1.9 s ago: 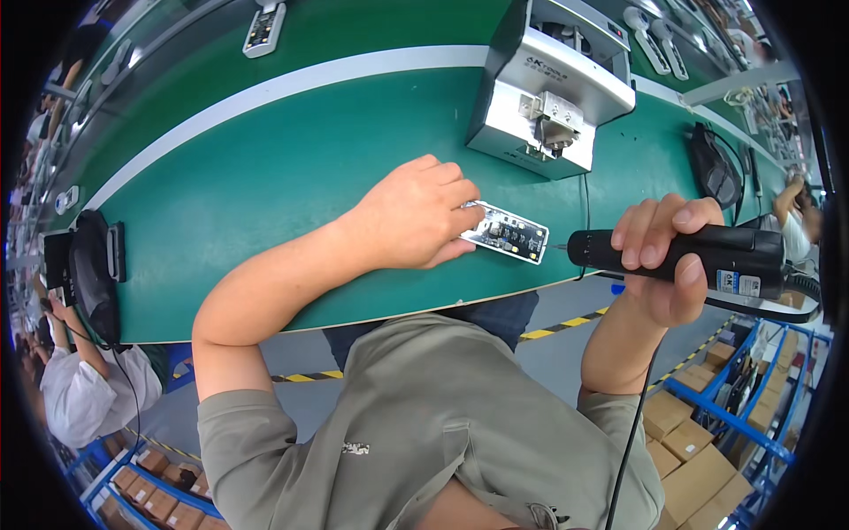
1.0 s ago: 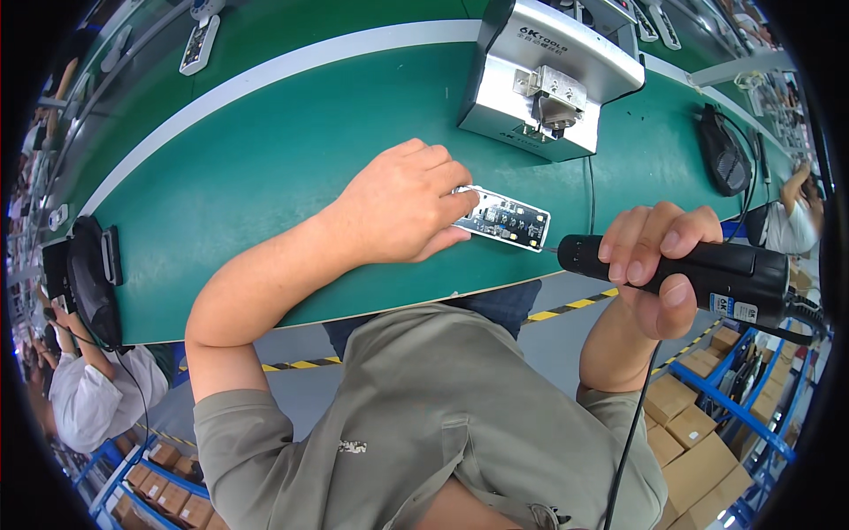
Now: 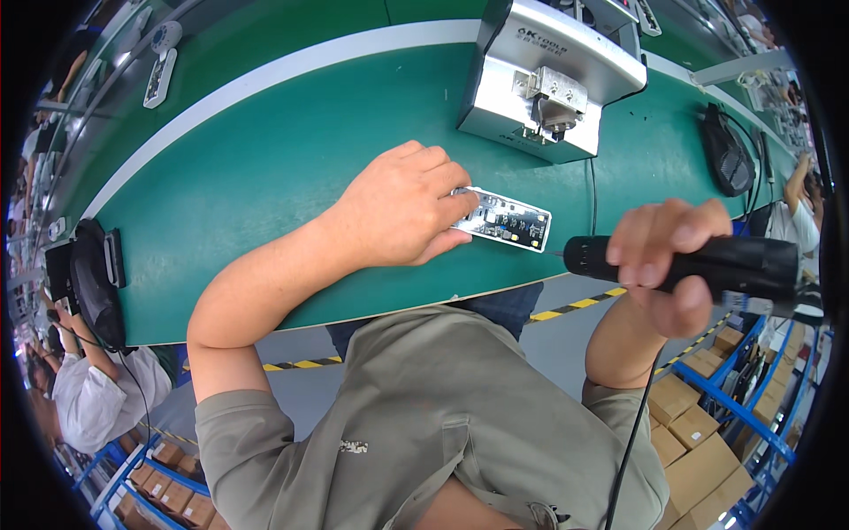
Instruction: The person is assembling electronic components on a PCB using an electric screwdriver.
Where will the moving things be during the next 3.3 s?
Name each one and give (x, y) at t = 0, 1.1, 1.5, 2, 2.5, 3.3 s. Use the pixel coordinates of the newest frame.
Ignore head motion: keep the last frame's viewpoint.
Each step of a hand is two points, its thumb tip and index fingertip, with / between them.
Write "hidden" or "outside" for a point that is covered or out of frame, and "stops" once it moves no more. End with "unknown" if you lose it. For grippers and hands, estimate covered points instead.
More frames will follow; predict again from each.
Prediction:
black electric screwdriver: (686, 265) (650, 243) (633, 246) (701, 226) (677, 175) (671, 172)
white handheld device with exposed circuit board: (475, 212) (478, 214) (477, 213) (486, 215) (504, 210) (490, 220)
left hand: (458, 227)/(466, 201) (465, 230)/(472, 204) (467, 234)/(474, 208) (469, 228)/(475, 202) (490, 225)/(487, 202) (480, 232)/(483, 202)
right hand: (686, 291)/(700, 241) (619, 268)/(611, 185) (562, 270)/(583, 209) (713, 226)/(711, 170) (685, 152)/(684, 131) (679, 176)/(672, 139)

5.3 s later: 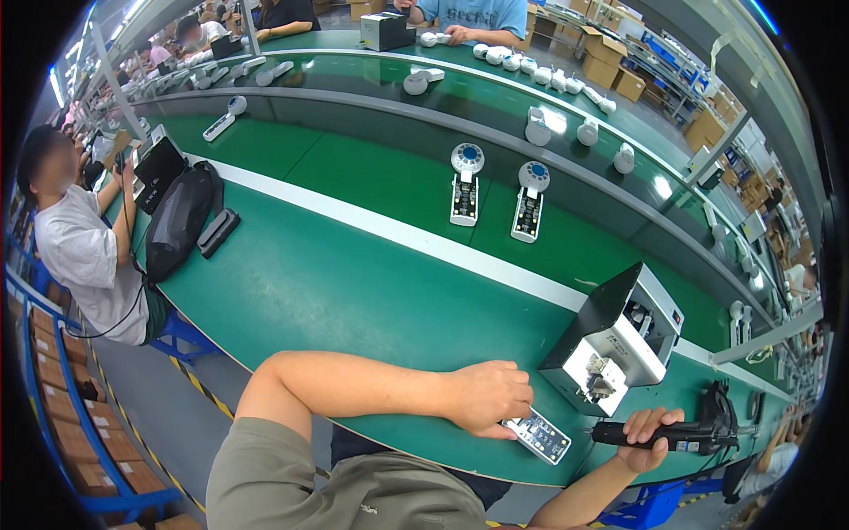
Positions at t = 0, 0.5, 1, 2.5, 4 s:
black electric screwdriver: (653, 435) (652, 428) (651, 421) (665, 397) (658, 376)
white handheld device with exposed circuit board: hidden (521, 423) (527, 412) (536, 217) (536, 217)

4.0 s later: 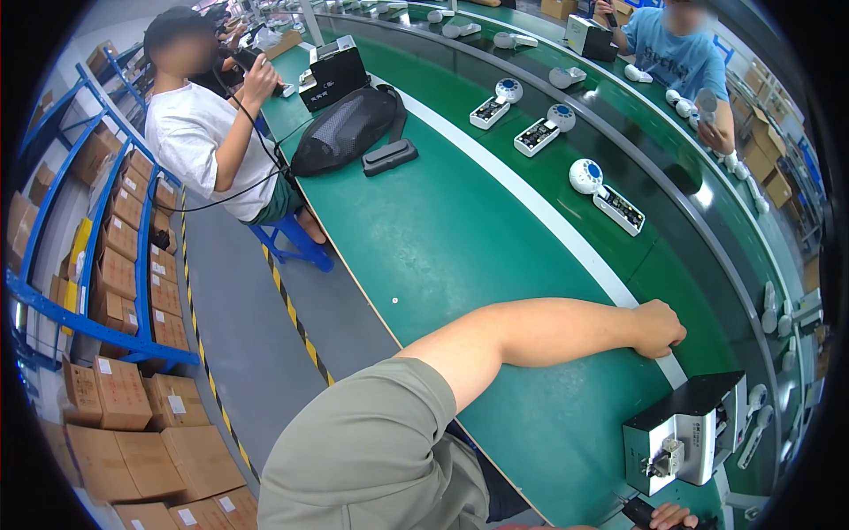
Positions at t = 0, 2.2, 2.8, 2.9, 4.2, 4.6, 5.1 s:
black electric screwdriver: (657, 519) outside outside hidden outside outside outside
white handheld device with exposed circuit board: (756, 433) (756, 433) (756, 433) (756, 433) (756, 433) (756, 433) (701, 329)
right hand: outside/(681, 524) outside/(693, 514) outside unknown

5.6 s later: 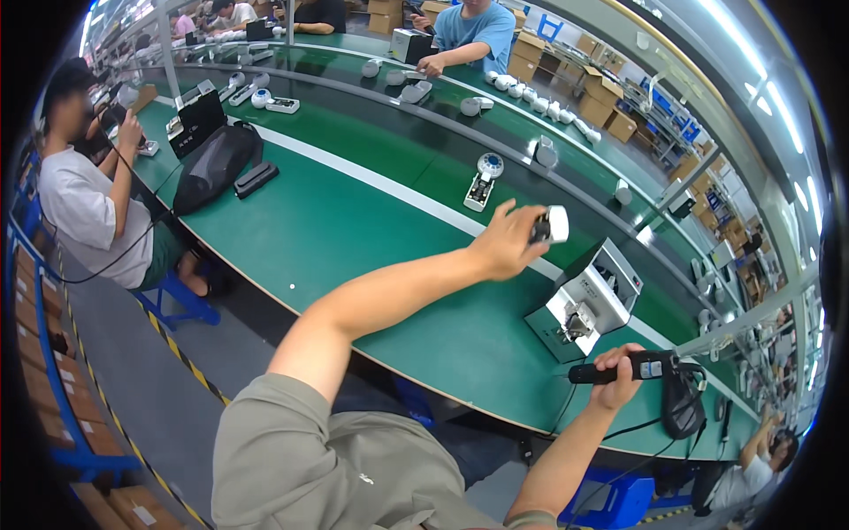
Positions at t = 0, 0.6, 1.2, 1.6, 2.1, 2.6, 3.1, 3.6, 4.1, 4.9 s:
black electric screwdriver: (624, 368) (622, 364) (644, 336) (632, 340) (648, 344) (635, 335) (615, 331) (644, 339) (640, 327) (634, 366)
white handheld device with exposed circuit board: (541, 228) (500, 337) (500, 359) (503, 367) (504, 367) (506, 369) (505, 370) (507, 368) (505, 366) (500, 365)
left hand: (540, 248)/(544, 218) (494, 342)/(517, 324) (504, 357)/(518, 343) stops
right hand: (625, 358)/(630, 344) (621, 355)/(628, 341) (642, 331)/(642, 312) (630, 336)/(630, 313) (657, 339)/(657, 316) (635, 326)/(635, 307) (600, 324)/(610, 308) (637, 324)/(646, 311) (627, 318)/(637, 300) (628, 355)/(635, 341)

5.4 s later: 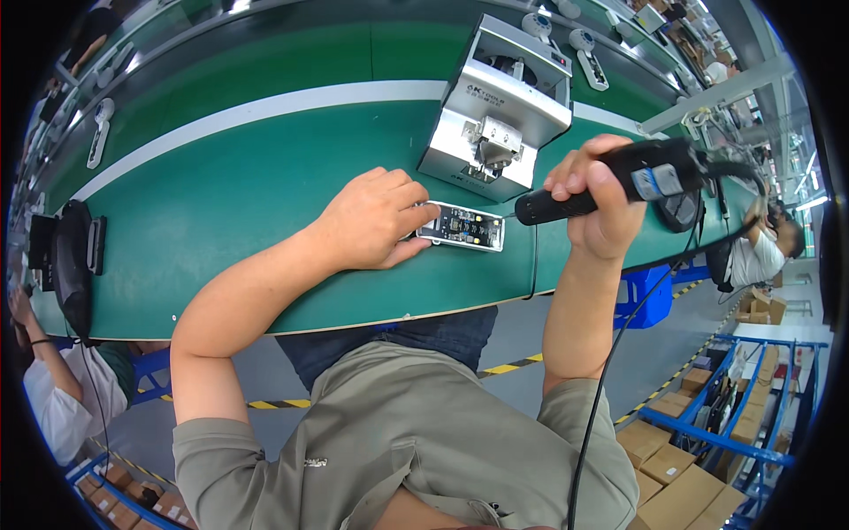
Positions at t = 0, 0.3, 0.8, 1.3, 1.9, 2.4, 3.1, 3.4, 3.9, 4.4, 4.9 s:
black electric screwdriver: (610, 184) (631, 163) (588, 185) (565, 200) (637, 170) (607, 136) (623, 234) (620, 235) (628, 188) (606, 184) (628, 175)
white handheld device with exposed circuit board: (432, 221) (434, 218) (438, 216) (437, 216) (435, 217) (438, 217) (439, 220) (439, 219) (437, 221) (434, 228) (458, 235)
right hand: (601, 164)/(599, 146) (623, 139)/(622, 117) (567, 175)/(574, 136) (545, 200)/(540, 158) (631, 148)/(641, 120) (588, 126)/(579, 96) (608, 231)/(607, 199) (598, 235)/(602, 207) (612, 173)/(620, 149) (603, 175)/(608, 151) (624, 178)/(617, 160)

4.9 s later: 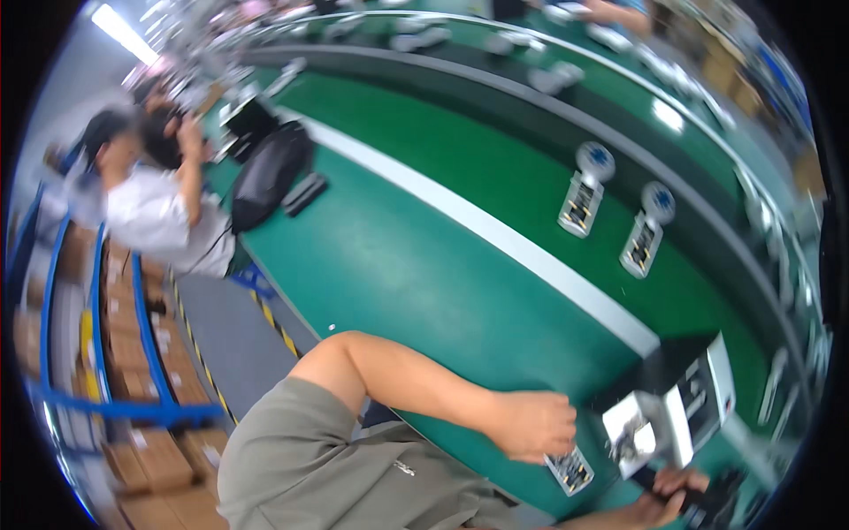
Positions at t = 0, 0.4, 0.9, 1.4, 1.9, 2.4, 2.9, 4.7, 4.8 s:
black electric screwdriver: (683, 497) (675, 503) (667, 510) outside outside outside hidden outside outside
white handheld device with exposed circuit board: (560, 454) (571, 463) (576, 481) (580, 499) (699, 366) (716, 362) stops
left hand: (542, 455)/(566, 440) (550, 465)/(574, 450) (559, 484)/(576, 466) (561, 500)/(585, 486) (663, 386)/(700, 355) (642, 353)/(662, 338) (633, 379)/(640, 370) stops
right hand: (679, 498)/(689, 481) (687, 504)/(700, 484) (690, 528)/(699, 506) outside outside/(698, 521) outside/(696, 522) unknown

